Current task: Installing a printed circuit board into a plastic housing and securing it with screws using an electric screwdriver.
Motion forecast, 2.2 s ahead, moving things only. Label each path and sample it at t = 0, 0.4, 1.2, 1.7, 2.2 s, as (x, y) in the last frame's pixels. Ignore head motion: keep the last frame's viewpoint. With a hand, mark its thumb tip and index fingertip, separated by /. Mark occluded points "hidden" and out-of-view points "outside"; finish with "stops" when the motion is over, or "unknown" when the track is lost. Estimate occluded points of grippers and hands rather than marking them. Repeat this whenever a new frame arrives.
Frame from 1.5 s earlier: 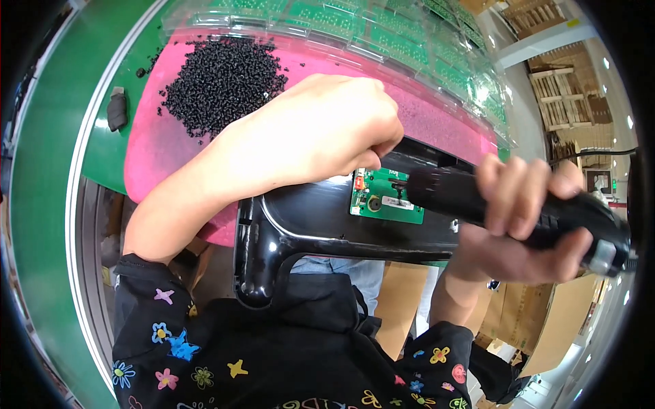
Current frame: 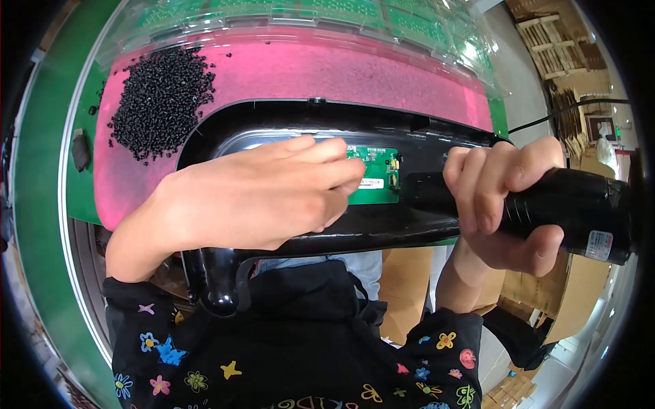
black electric screwdriver: (517, 202) (523, 200) (475, 240) (413, 249) (440, 140)
small black screw: hidden (344, 167) (306, 190) hidden hidden
left hand: (305, 222)/(306, 217) (336, 178)/(334, 159) (325, 158)/(322, 140) (309, 107)/(320, 65) (300, 122)/(302, 95)
right hand: (557, 264)/(525, 166) (566, 252)/(523, 154) (547, 348)/(533, 211) outside/(382, 211) (519, 63)/(475, 55)

